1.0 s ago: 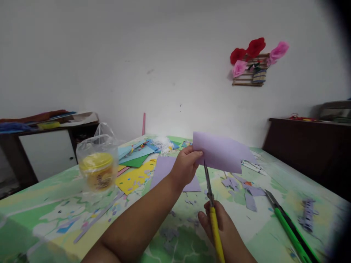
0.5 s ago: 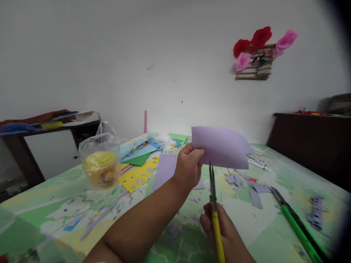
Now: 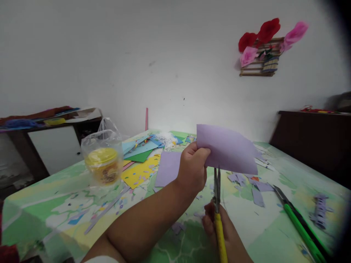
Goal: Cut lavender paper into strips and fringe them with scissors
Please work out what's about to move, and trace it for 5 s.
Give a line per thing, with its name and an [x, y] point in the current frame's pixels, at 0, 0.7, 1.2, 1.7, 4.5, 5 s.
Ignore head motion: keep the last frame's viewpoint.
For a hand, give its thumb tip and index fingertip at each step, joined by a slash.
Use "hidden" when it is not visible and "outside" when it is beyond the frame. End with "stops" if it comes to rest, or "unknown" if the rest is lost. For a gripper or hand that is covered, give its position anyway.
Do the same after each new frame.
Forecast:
scissors with yellow and red handles: [217, 210] [219, 213] [220, 214] [218, 216] hidden [250, 198]
notched lavender paper sheet: [225, 149] [229, 157] [233, 158] [232, 161] [215, 167] [205, 196]
left hand: [210, 151]/[210, 149] [214, 158]/[216, 160] [213, 162]/[215, 165] [214, 164]/[215, 168] [211, 163]/[212, 158] [191, 212]/[195, 204]

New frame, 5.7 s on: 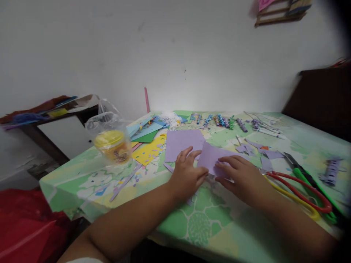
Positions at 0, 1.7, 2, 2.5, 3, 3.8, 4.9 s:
notched lavender paper sheet: [216, 159] [218, 181] [218, 181] [216, 180] [215, 180] [217, 181] [228, 178]
left hand: [206, 174]/[207, 172] [213, 193]/[216, 188] [214, 192]/[215, 192] [211, 191]/[211, 190] [210, 195]/[213, 195] [208, 197]/[213, 193] [209, 198]/[212, 196]

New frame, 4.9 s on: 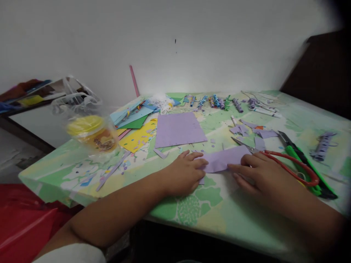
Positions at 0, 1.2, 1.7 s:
scissors with yellow and red handles: [266, 155] hidden [280, 181]
notched lavender paper sheet: [220, 160] [232, 160] [231, 168]
left hand: [200, 181]/[204, 178] [223, 173]/[214, 168] [217, 168]/[215, 171]

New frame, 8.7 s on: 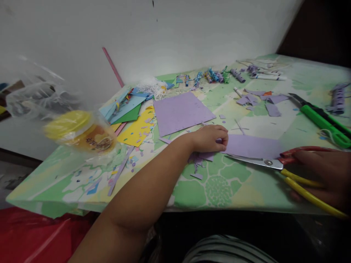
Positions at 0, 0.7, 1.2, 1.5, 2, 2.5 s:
scissors with yellow and red handles: hidden hidden hidden [272, 161] [269, 156] [276, 154]
notched lavender paper sheet: [247, 148] [245, 144] [244, 144] [244, 144] [244, 139] [244, 141]
small lavender paper strip: hidden hidden hidden hidden [230, 144] [225, 139]
left hand: [223, 149]/[222, 150] [225, 150]/[226, 140] [226, 150]/[223, 144] [223, 149]/[221, 147] [222, 145]/[218, 148] [221, 142]/[216, 144]

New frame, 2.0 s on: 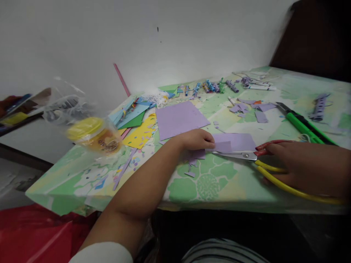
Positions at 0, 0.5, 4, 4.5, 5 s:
scissors with yellow and red handles: [257, 159] [263, 157] hidden hidden [232, 128]
notched lavender paper sheet: [233, 142] [227, 145] [223, 139] stops
small lavender paper strip: [220, 147] [216, 142] [203, 126] [220, 129] [221, 129]
left hand: [213, 148]/[211, 151] [212, 145]/[209, 147] [199, 134]/[199, 129] [212, 137]/[217, 133] [227, 129]/[219, 136]

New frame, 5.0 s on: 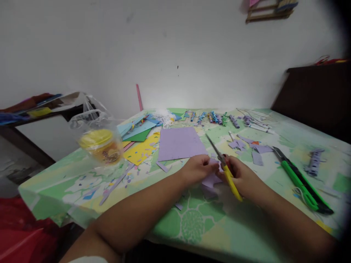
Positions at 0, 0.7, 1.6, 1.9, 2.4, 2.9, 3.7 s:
scissors with yellow and red handles: [225, 166] hidden [232, 169] stops
small lavender paper strip: [215, 164] [205, 159] [204, 154] [203, 155] stops
left hand: [221, 166]/[213, 170] [217, 156]/[213, 158] [206, 158]/[209, 159] [206, 161]/[211, 161] [207, 160]/[210, 163] [205, 159]/[208, 163] [208, 157]/[208, 160]

